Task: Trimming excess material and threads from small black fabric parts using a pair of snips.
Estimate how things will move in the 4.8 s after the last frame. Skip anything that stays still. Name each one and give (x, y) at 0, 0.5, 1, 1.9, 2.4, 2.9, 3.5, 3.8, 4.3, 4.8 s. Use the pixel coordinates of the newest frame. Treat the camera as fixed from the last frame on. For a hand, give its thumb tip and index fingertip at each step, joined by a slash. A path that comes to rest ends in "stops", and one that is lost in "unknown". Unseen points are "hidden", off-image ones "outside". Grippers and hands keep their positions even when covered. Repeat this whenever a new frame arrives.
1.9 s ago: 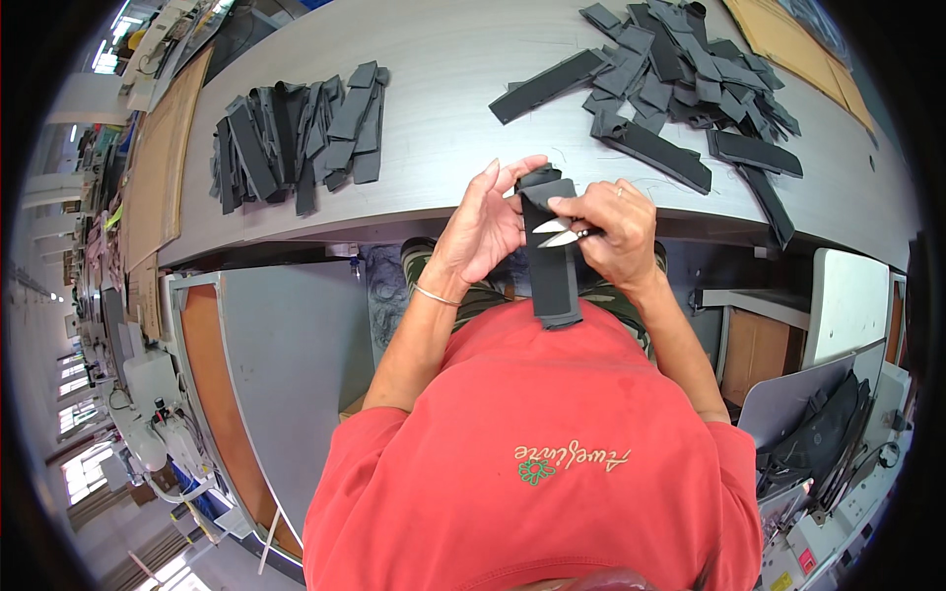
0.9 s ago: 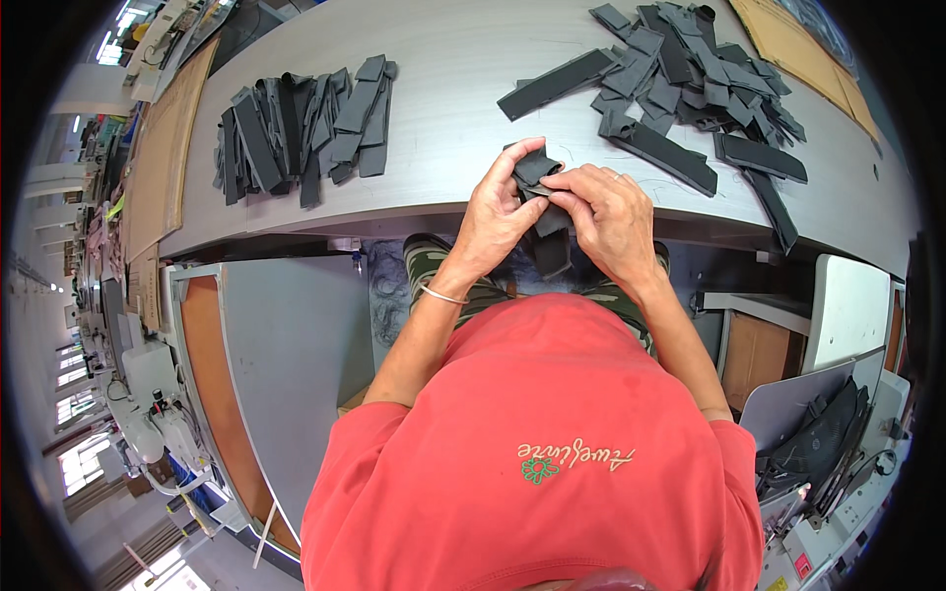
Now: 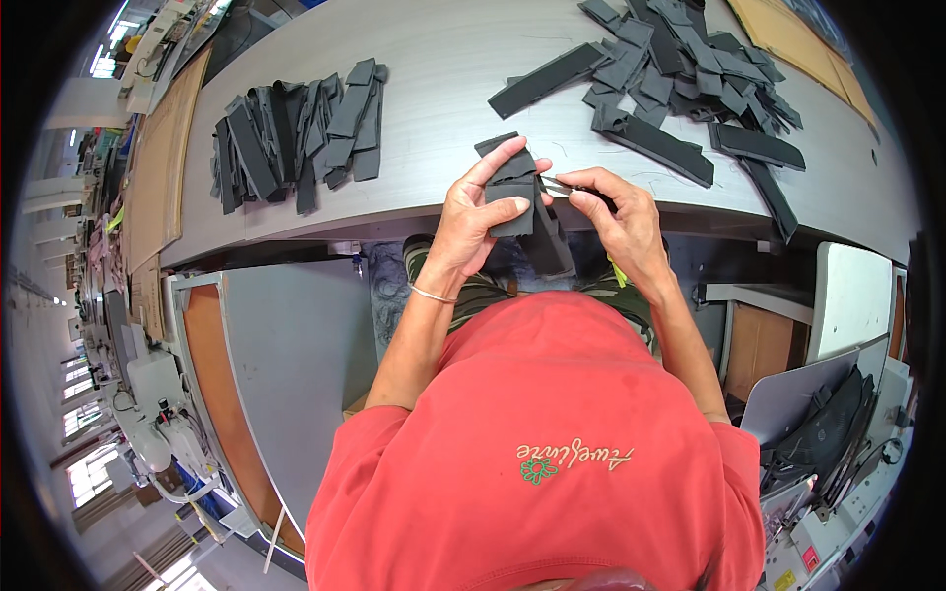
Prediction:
black thread snips with yellow-green cord: (579, 191) (564, 191) (566, 192) (561, 195) (591, 174) (587, 156) (561, 172) (563, 171) (545, 176) (564, 159)
left hand: (527, 202)/(520, 141) (530, 211)/(532, 152) (531, 214)/(537, 157) (531, 216)/(538, 162) (539, 209)/(539, 174) (531, 183)/(537, 193) (512, 175)/(527, 181) (512, 176)/(528, 184) (521, 183)/(527, 200) (531, 197)/(538, 196)
right hand: (574, 196)/(564, 179) (570, 196)/(566, 182) (574, 197)/(567, 186) (572, 199)/(560, 189) (571, 187)/(567, 158) (568, 168)/(565, 180) (560, 180)/(557, 162) (565, 179)/(562, 165) (554, 184)/(550, 173) (567, 167)/(551, 154)

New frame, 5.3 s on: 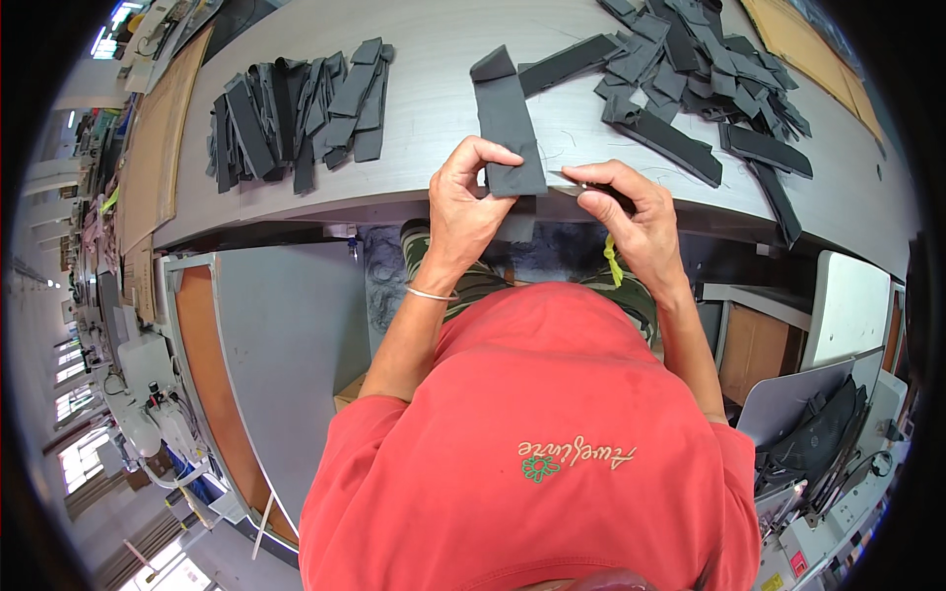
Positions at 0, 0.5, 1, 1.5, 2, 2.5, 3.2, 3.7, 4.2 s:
black thread snips with yellow-green cord: (587, 188) (551, 195) (581, 191) (580, 191) (591, 170) (561, 209) (584, 164) (571, 175) (579, 162)
black and gray fabric strip: (510, 140) (512, 140) (512, 145) (516, 149) (522, 152) (519, 146) (535, 157) stops
left hand: (523, 185)/(516, 163) (532, 184)/(516, 172) (526, 181)/(507, 166) (527, 186)/(509, 170) (533, 192)/(519, 175) (513, 171)/(495, 159) (527, 180)/(528, 164) (546, 195)/(540, 179) (546, 197)/(538, 188)
right hand: (579, 195)/(569, 174) (556, 199)/(547, 185) (578, 200)/(568, 183) (573, 195)/(561, 183) (576, 181)/(570, 160) (556, 219)/(543, 200) (579, 168)/(576, 151) (566, 183)/(567, 166) (567, 173)/(568, 156)

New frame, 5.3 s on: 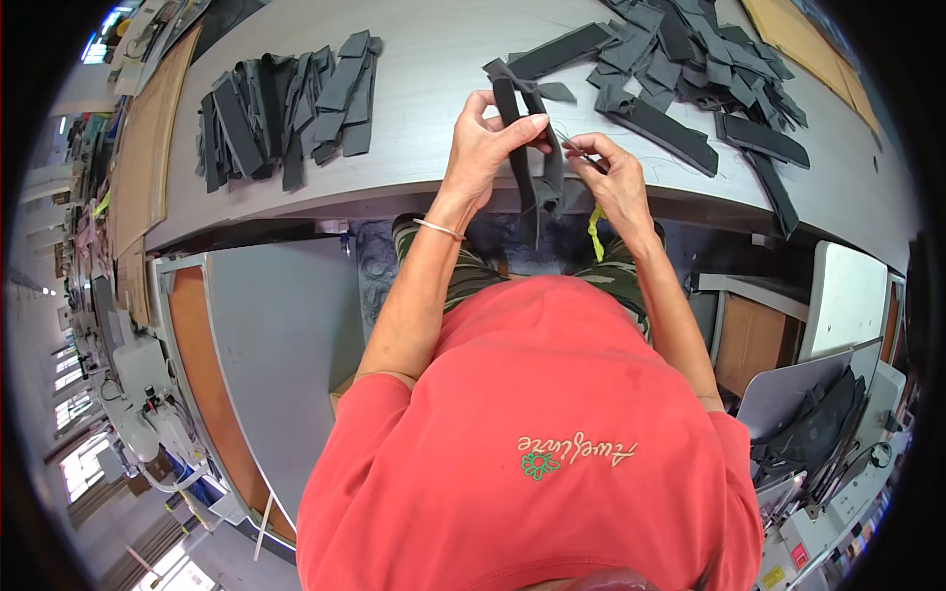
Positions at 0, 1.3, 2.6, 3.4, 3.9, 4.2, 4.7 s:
black thread snips with yellow-green cord: (581, 154) (576, 166) hidden (560, 153) (596, 186) (561, 220) (608, 243)
black and gray fabric strip: (529, 145) (540, 140) (536, 144) (539, 147) (516, 164) (505, 200) (462, 233)
left hand: (542, 121)/(520, 102) (560, 130)/(525, 112) (549, 124)/(526, 106) (548, 125)/(524, 106) (512, 136)/(495, 123) (514, 170)/(484, 145) (464, 186)/(443, 166)
right hand: (571, 161)/(564, 149) (583, 170)/(582, 165) (572, 160)/(557, 149) (563, 155)/(553, 147) (579, 198)/(575, 168) (566, 219)/(543, 198) (571, 243)/(573, 253)

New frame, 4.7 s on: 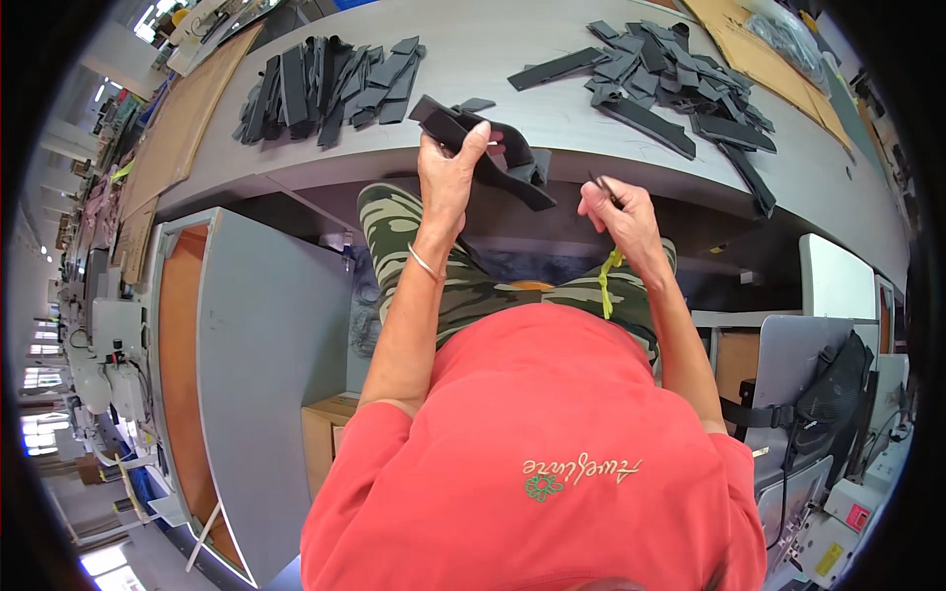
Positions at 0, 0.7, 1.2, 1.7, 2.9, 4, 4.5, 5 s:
black thread snips with yellow-green cord: (609, 194) (549, 208) (638, 178) (670, 150) (643, 147) (593, 155) (571, 160) (574, 160)
black and gray fabric strip: (486, 152) (462, 134) (414, 88) (332, 80) (350, 88) stops
black and gray fabric strip: (647, 124) (647, 124) (647, 124) (629, 131) (572, 126) (542, 130) stops
left hand: (489, 128)/(471, 121) (419, 117)/(451, 127) (428, 75)/(395, 79) (370, 72)/(349, 53) (560, 102)/(582, 116) (508, 95)/(559, 113) (511, 92)/(550, 106) (510, 98)/(546, 114)
right hand: (577, 192)/(578, 208) (526, 213)/(512, 209) (624, 185)/(615, 159) (654, 149)/(664, 145) (640, 153)/(636, 142) (588, 161)/(586, 144) (566, 164)/(564, 153) (572, 169)/(568, 152)

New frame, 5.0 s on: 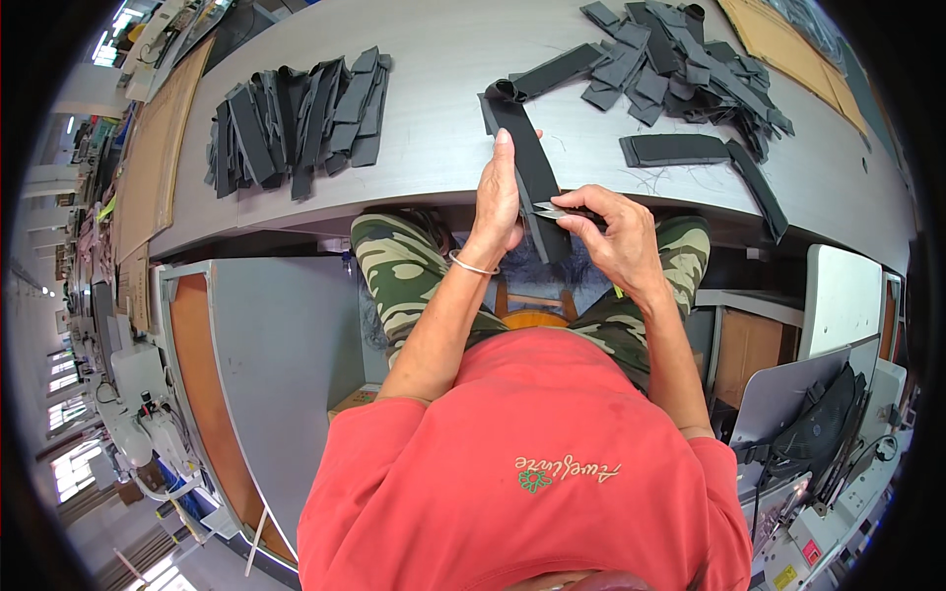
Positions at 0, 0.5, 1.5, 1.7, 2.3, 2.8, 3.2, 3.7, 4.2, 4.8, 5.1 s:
black thread snips with yellow-green cord: (568, 211) (564, 216) (589, 180) (586, 178) (632, 163) (609, 197) (590, 197) (603, 173) (595, 181) (561, 215) (575, 205)
black and gray fabric strip: (528, 174) (524, 176) (540, 199) (544, 202) (521, 163) (523, 153) (520, 150) (540, 159) stops
left hand: (493, 132)/(536, 136) (493, 135)/(533, 143) (513, 153)/(556, 154) (517, 156)/(560, 159) (438, 143)/(538, 156) (535, 192)/(549, 152) (536, 182)/(533, 166) (550, 210)/(552, 187) (551, 215)/(553, 188) (560, 209)/(558, 182) (559, 210)/(553, 185)
right hand: (565, 222)/(561, 202) (557, 227)/(553, 210) (578, 185)/(581, 168) (578, 182)/(578, 166) (605, 161)/(609, 161) (568, 199)/(571, 199) (574, 205)/(576, 170) (592, 175)/(590, 159) (590, 185)/(585, 168) (561, 218)/(551, 198) (569, 213)/(563, 187)

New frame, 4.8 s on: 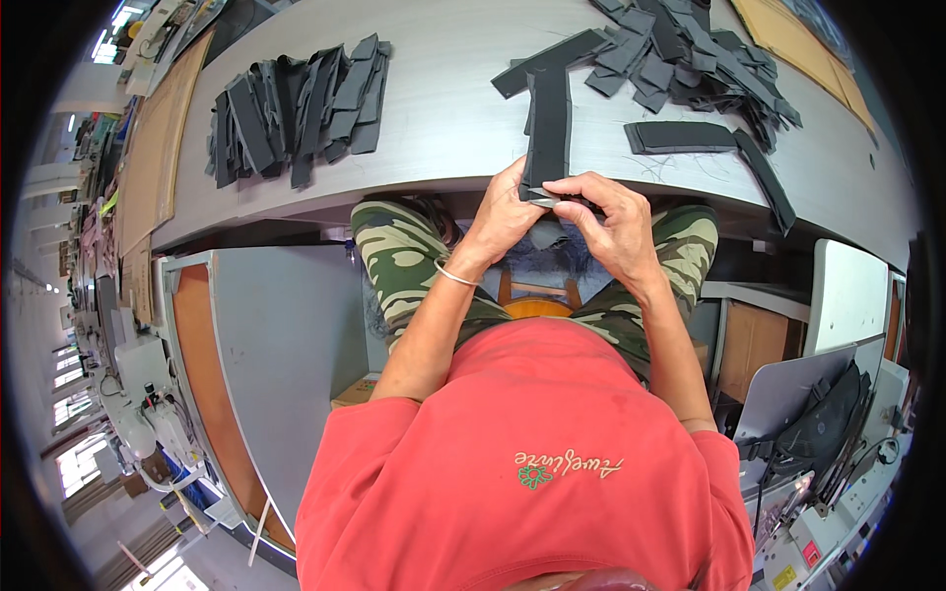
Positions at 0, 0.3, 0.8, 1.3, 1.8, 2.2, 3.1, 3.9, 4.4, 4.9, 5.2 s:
black thread snips with yellow-green cord: (563, 201) (578, 191) (631, 155) (621, 154) (581, 187) (573, 175) (567, 175) (568, 182) (559, 176) (582, 174) (549, 215)
black and gray fabric strip: (548, 143) (545, 141) (562, 185) (528, 182) (537, 194) (542, 186) (550, 158) (543, 155) (561, 154) (496, 137) (510, 140)
left hand: (562, 195)/(561, 168) (561, 196)/(555, 171) (550, 211)/(544, 185) (521, 170)/(525, 163) (532, 187)/(537, 174) (539, 193)/(535, 189) (523, 190)/(519, 175) (526, 194)/(519, 191) (531, 206)/(533, 205) (494, 168)/(495, 165) (502, 175)/(524, 171)
right hand: (563, 204)/(552, 183) (571, 200)/(564, 173) (601, 154)/(601, 158) (604, 165)/(606, 140) (579, 193)/(579, 177) (572, 184)/(571, 164) (549, 181)/(546, 169) (571, 186)/(569, 169) (553, 181)/(557, 170) (565, 183)/(571, 151) (544, 220)/(531, 190)

